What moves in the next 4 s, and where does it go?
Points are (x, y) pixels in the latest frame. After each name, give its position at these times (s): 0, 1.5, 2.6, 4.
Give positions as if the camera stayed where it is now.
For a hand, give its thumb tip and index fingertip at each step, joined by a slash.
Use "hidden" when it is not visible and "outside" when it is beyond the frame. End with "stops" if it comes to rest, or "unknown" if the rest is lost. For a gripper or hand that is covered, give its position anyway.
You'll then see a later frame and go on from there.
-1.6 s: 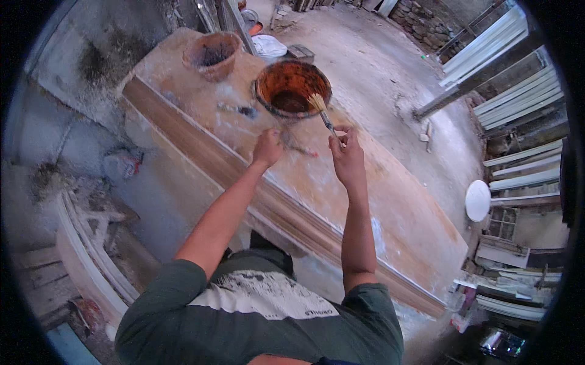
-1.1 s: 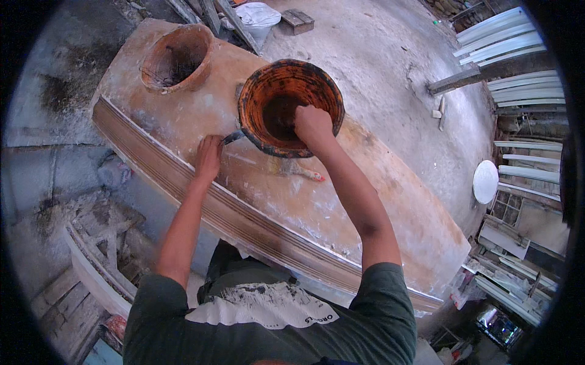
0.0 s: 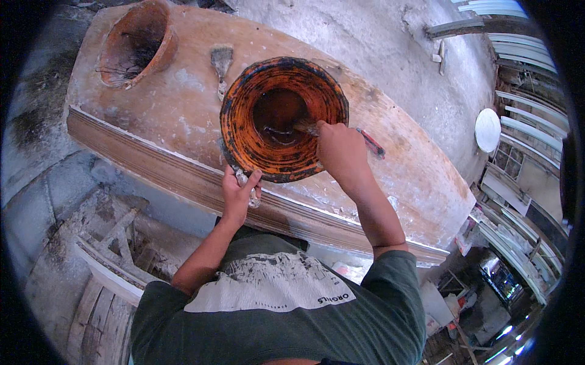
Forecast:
paintbrush with yellow bristles: (313, 129) (326, 135) (110, 181) (364, 243)
metal scraper with plaster-stained handle: (241, 177) (211, 178) (109, 178) (270, 254)
left hand: (258, 170)/(249, 165) (220, 190)/(212, 174) (122, 184)/(118, 175) (276, 252)/(273, 245)
right hand: (327, 138)/(327, 135) (337, 169)/(341, 155) (103, 171)/(116, 174) (320, 260)/(318, 249)

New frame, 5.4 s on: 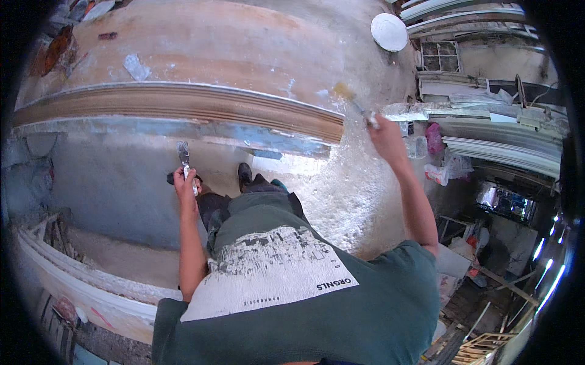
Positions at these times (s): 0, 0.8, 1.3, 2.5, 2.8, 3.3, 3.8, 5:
paintbrush with yellow bristles: (357, 106) (192, 29) (82, 84) hidden hidden (26, 109) (29, 110) hidden
metal scraper with plaster-stained handle: (186, 166) (116, 185) (63, 182) hidden hidden hidden hidden hidden
left hand: (194, 169)/(187, 166) (120, 186)/(118, 186) (65, 182)/(65, 182) unknown
right hand: (371, 124)/(373, 127) (188, 51)/(199, 62) (84, 84)/(95, 82) unknown

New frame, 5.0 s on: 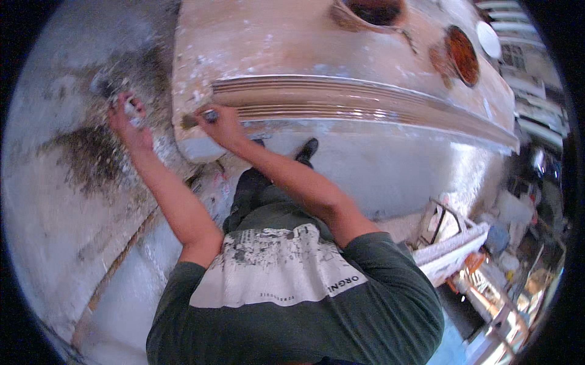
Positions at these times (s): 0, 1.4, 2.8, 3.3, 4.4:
paintbrush with yellow bristles: (203, 118) (457, 127) (514, 144) (508, 143) (469, 114)
metal scraper with plaster-stained handle: (122, 100) (480, 116) (509, 133) (501, 135) (455, 153)
left hand: (121, 96)/(121, 98) (483, 120)/(475, 117) (510, 138)/(507, 133) (502, 139)/(499, 136) (459, 157)/(454, 153)
right hand: (201, 119)/(200, 113) (456, 131)/(458, 128) (514, 144)/(513, 145) (509, 144)/(508, 143) (472, 113)/(469, 111)

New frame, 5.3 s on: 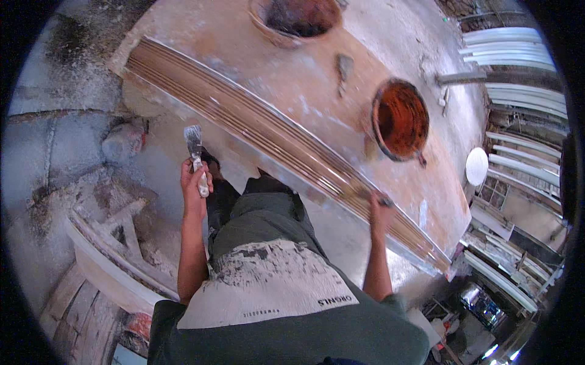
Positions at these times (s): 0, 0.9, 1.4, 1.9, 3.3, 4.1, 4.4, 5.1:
paintbrush with yellow bristles: (368, 195) (253, 119) (191, 63) (142, 40) (326, 157) (380, 206) (423, 248) (431, 255)
metal scraper with plaster-stained handle: (197, 161) (100, 96) (106, 79) (111, 80) (307, 143) (400, 190) (414, 194) (411, 234)
left hand: (202, 164)/(198, 156) (100, 98)/(102, 98) (104, 82)/(108, 80) (110, 83)/(112, 81) (304, 151)/(306, 141) (400, 192)/(398, 186) (415, 198)/(414, 188) (410, 238)/(410, 232)
right hand: (366, 188)/(367, 187) (244, 110)/(251, 109) (184, 63)/(190, 63) (143, 43)/(150, 40) (332, 171)/(334, 171) (382, 211)/(382, 209) (424, 246)/(421, 250) (432, 253)/(431, 255)

